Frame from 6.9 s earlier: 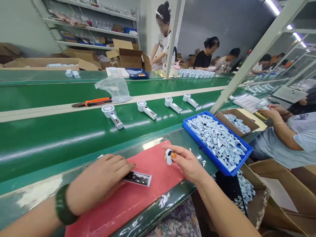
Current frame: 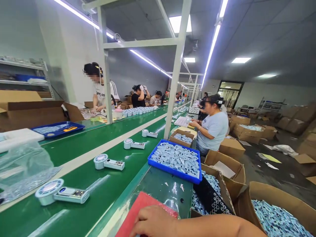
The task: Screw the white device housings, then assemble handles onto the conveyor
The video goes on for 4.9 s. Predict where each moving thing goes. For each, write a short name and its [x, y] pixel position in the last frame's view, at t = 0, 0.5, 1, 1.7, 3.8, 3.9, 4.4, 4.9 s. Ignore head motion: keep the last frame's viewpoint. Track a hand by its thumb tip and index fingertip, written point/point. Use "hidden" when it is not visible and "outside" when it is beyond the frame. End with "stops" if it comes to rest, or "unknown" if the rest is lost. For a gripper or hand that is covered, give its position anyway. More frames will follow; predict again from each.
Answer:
white handheld fan housing: hidden outside outside outside [184, 148] stops
small white handle cover: hidden [149, 203] outside outside hidden hidden hidden hidden
small white handle cover: hidden hidden hidden hidden [178, 170] [178, 172] [189, 187] [233, 200]
black sheet of round stickers: [210, 196] [210, 196] [210, 196] [210, 196] [210, 196] [210, 196] [210, 196] [214, 192]
right hand: outside [153, 203]/[145, 202] outside outside [180, 167]/[177, 177] [181, 168]/[178, 179] [192, 185]/[189, 200] [226, 195]/[227, 194]

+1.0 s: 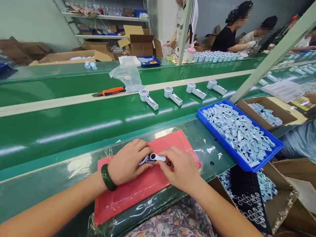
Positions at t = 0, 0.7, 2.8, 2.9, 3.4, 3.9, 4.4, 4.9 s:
white handheld fan housing: [146, 159] [143, 168] [256, 117] stops
small white handle cover: [158, 157] [157, 167] hidden hidden hidden hidden hidden hidden
small white handle cover: hidden hidden [222, 135] [222, 136] [225, 158] [288, 226] [284, 235] [278, 218]
black sheet of round stickers: [248, 199] [248, 199] [248, 199] [248, 199] [248, 199] [251, 186] [251, 186] [253, 183]
left hand: [154, 164]/[153, 156] [151, 168]/[152, 168] [172, 156]/[176, 146] [185, 151]/[187, 142] [236, 162]/[229, 157] outside/[282, 233] outside [288, 229]/[275, 223]
right hand: [160, 160]/[159, 157] [159, 170]/[155, 157] [228, 134]/[216, 141] [228, 136]/[216, 142] [231, 160]/[215, 166] [266, 203]/[269, 203] [263, 194]/[266, 199] [281, 200]/[275, 202]

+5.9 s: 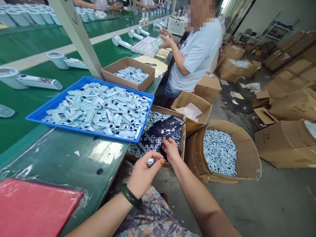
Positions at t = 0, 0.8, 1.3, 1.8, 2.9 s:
small white handle cover: [151, 162] [151, 168] [145, 160] [141, 161] outside
black sheet of round stickers: [160, 134] [171, 134] [166, 145] [164, 140] [164, 140]
left hand: [164, 160]/[162, 161] [160, 160]/[165, 153] [158, 155]/[159, 158] [161, 154]/[157, 156] outside
right hand: [162, 136]/[162, 139] [166, 160]/[163, 158] [173, 143]/[174, 141] [161, 157]/[160, 156] outside

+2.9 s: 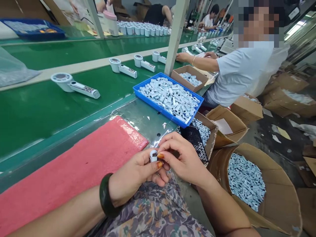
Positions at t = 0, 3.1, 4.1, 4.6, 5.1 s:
white handheld fan housing: hidden hidden [37, 187] [61, 189] [74, 188]
small white handle cover: [154, 157] [86, 156] [67, 172] [71, 189] [77, 188]
right hand: [160, 153]/[159, 157] [92, 155]/[85, 156] [74, 172]/[76, 172] [83, 185]/[75, 166] [87, 190]/[74, 177]

